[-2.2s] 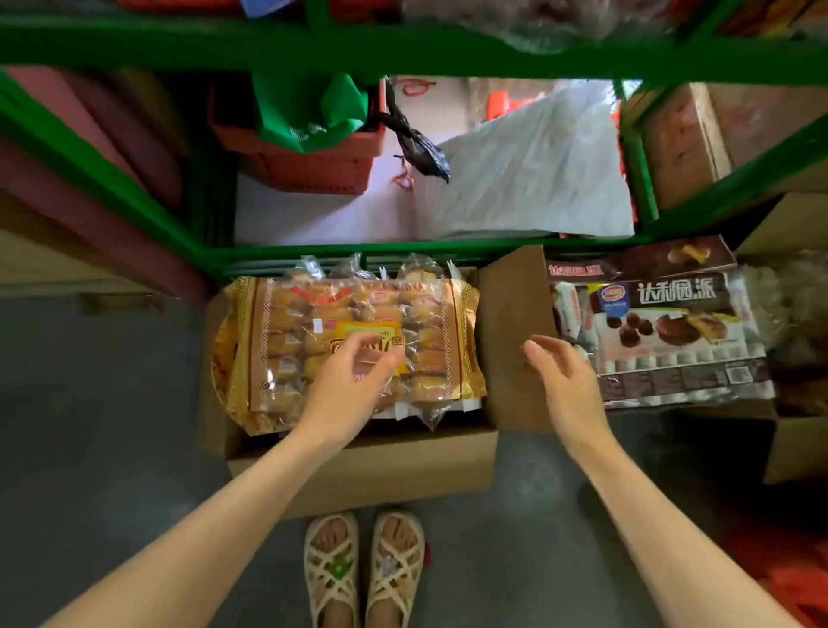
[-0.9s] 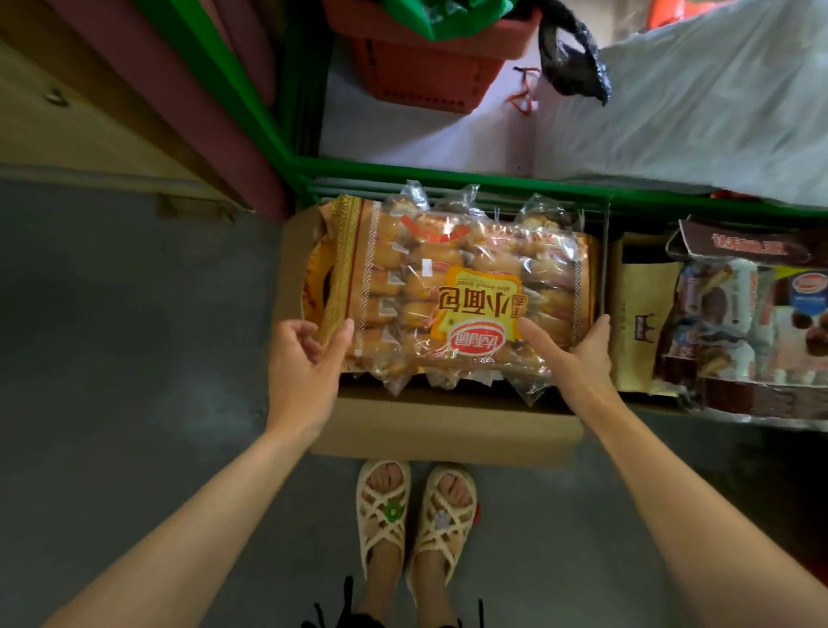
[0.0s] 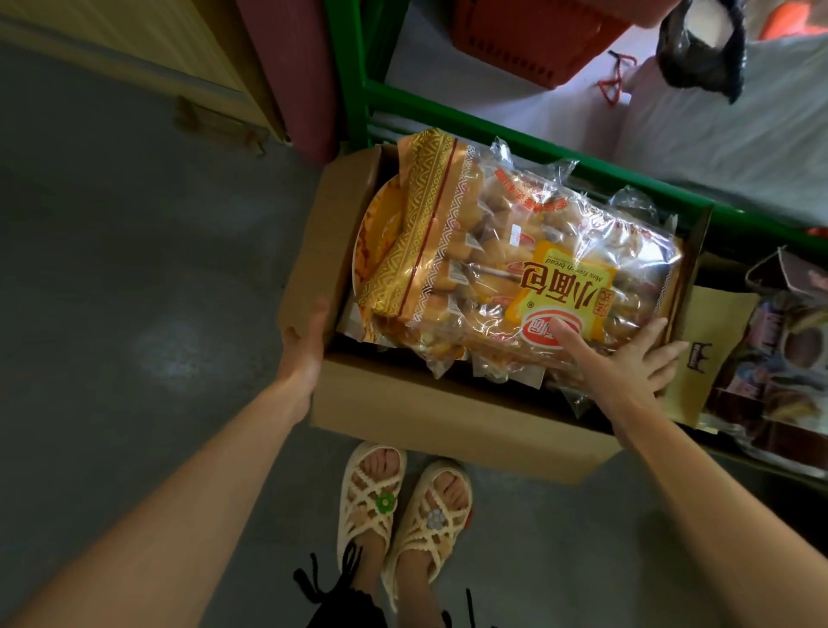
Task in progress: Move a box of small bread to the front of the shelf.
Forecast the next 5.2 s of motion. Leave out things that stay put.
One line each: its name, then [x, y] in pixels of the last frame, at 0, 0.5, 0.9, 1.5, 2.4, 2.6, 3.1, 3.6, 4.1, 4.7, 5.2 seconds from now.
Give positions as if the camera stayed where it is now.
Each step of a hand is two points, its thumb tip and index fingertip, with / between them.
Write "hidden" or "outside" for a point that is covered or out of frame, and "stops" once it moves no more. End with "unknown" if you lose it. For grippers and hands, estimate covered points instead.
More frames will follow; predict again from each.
cardboard box of small bread packs: [498, 291] [499, 291] [504, 292] [522, 293] [528, 299] [520, 311] [509, 399] hidden hidden hidden hidden
left hand: [319, 297]/[290, 318] [312, 296]/[267, 321] [286, 301]/[267, 319] [357, 203]/[347, 218] [348, 198]/[341, 239] [336, 207]/[325, 251] [72, 208]/[90, 276] unknown
right hand: [547, 325]/[654, 313] [543, 325]/[649, 314] [574, 323]/[667, 315] [706, 303]/[702, 310] [749, 314]/[731, 343] [758, 325]/[737, 361] outside unknown

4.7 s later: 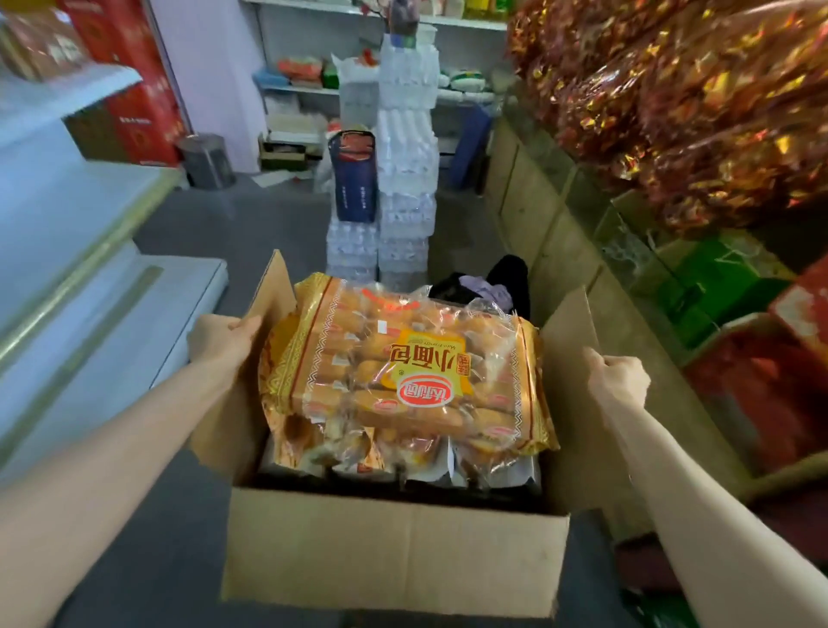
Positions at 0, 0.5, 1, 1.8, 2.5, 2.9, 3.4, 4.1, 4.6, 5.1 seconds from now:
cardboard box of small bread packs: [404, 414] [325, 333] [280, 269] [254, 229] [235, 245] [230, 259] [236, 278] [241, 291] [245, 297] [246, 298]
left hand: [261, 314]/[252, 333] [179, 255]/[179, 277] [144, 202]/[142, 222] [163, 189]/[167, 205] [167, 221]/[168, 232] [172, 244]/[176, 254] [182, 270]/[186, 277] [198, 286]/[200, 291] [204, 294]/[204, 301] [207, 293]/[207, 297]
right hand: [587, 348]/[581, 381] [438, 226]/[442, 248] [355, 151]/[362, 165] [274, 127]/[283, 135] [229, 154]/[240, 155] [217, 179]/[227, 178] [221, 204]/[229, 204] [232, 221]/[240, 219] [235, 229]/[243, 227] [239, 232]/[247, 229]

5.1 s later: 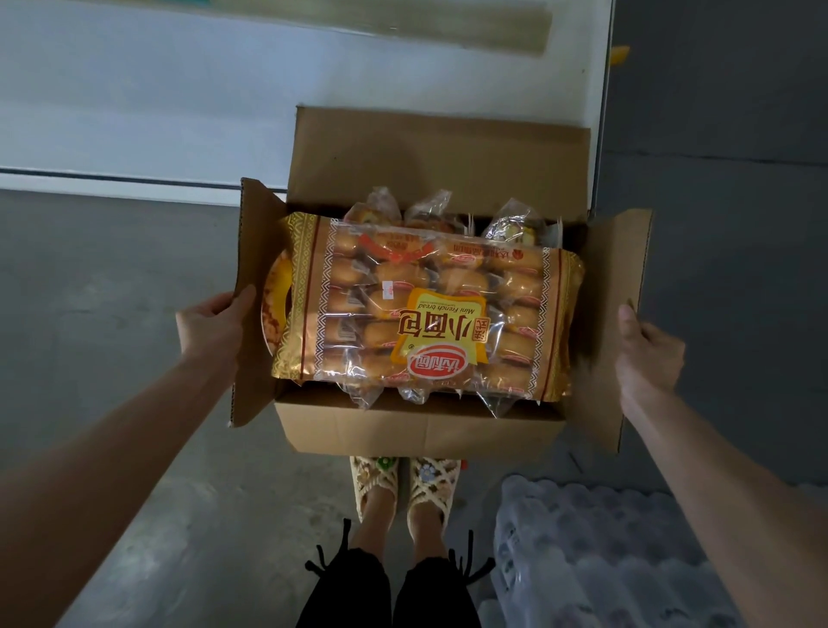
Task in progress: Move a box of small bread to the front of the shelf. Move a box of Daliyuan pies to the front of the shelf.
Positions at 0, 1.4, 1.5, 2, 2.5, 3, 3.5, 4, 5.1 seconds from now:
left hand: [256, 284]/[252, 284] [263, 317]/[237, 292] [258, 318]/[231, 283] unknown
right hand: [624, 305]/[629, 349] [633, 287]/[651, 273] [665, 260]/[674, 247] unknown

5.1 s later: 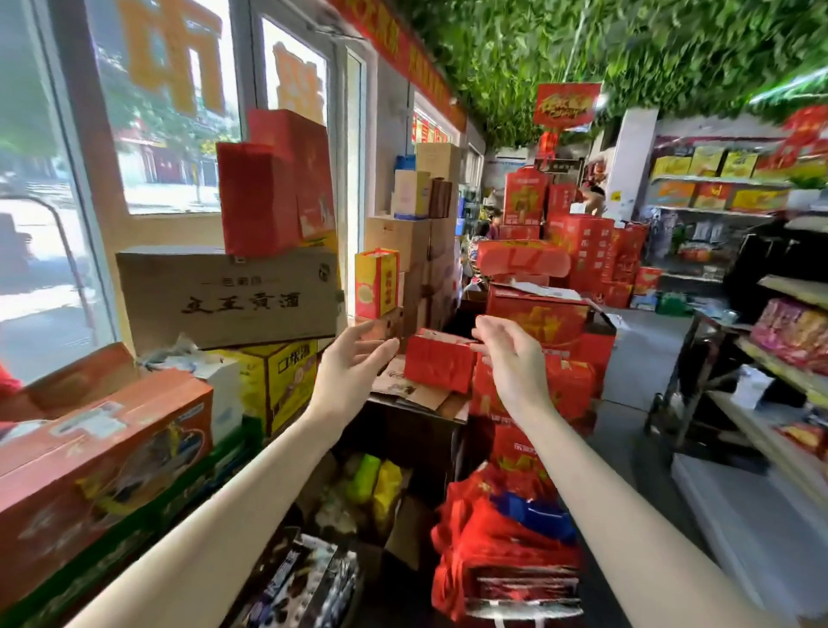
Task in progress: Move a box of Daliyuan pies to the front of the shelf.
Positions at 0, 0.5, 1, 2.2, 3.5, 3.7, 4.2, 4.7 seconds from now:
left hand: [395, 338]/[375, 319] [346, 331]/[328, 324] [290, 386]/[273, 389] [278, 578]/[264, 599] outside outside outside outside
right hand: [480, 318]/[474, 318] [382, 320]/[381, 324] [324, 369]/[323, 375] [310, 517]/[315, 520] outside/[270, 600] outside/[270, 602] outside/[270, 603] outside/[269, 599]

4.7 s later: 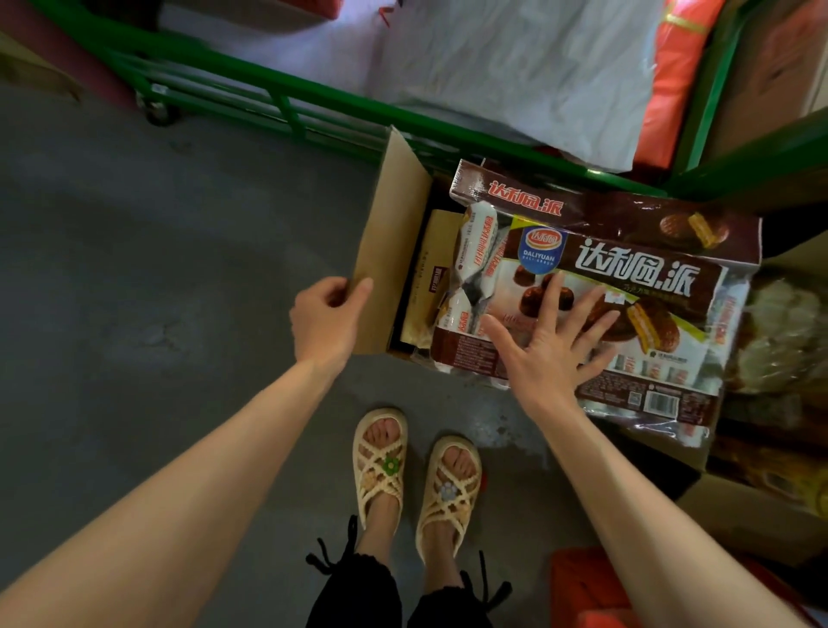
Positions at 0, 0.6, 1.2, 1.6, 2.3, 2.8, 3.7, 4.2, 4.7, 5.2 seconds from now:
cardboard box of Daliyuan chocolate pies: [569, 300] [566, 308] [440, 314] [385, 309] [387, 305] [386, 301] [386, 298] [389, 300] [392, 304] [395, 308]
left hand: [367, 276]/[360, 282] [368, 254]/[356, 285] [218, 290]/[202, 326] [169, 298]/[164, 331] [255, 285]/[227, 292] [284, 286]/[213, 295] [283, 289]/[212, 294] [284, 291]/[220, 295] [227, 304]/[207, 305] [197, 289]/[208, 318]
right hand: [484, 312]/[558, 266] [486, 295]/[556, 247] [334, 314]/[388, 259] [290, 321]/[341, 265] [472, 328]/[540, 295] [551, 325]/[547, 329] [555, 341]/[547, 351] [578, 360]/[579, 398] [584, 361]/[588, 368] [567, 303]/[564, 310]

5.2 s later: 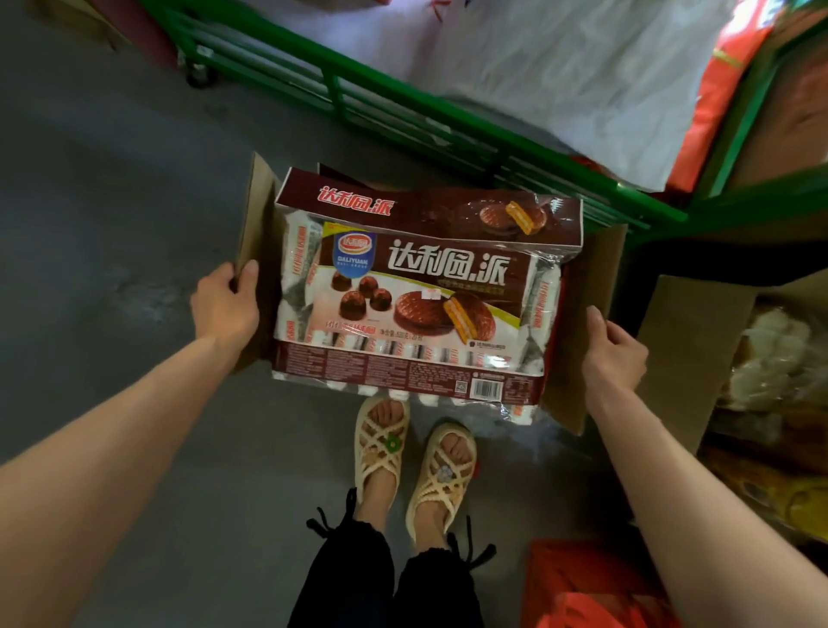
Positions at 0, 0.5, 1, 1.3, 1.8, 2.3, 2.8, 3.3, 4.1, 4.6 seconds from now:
cardboard box of Daliyuan chocolate pies: [420, 295] [417, 296] [384, 328] [171, 476] hidden hidden hidden hidden hidden hidden
left hand: [247, 256]/[252, 285] [235, 252]/[238, 291] [120, 297]/[140, 344] outside unknown
right hand: [591, 308]/[585, 315] [599, 307]/[579, 336] [623, 309]/[594, 331] [754, 276]/[682, 345] unknown

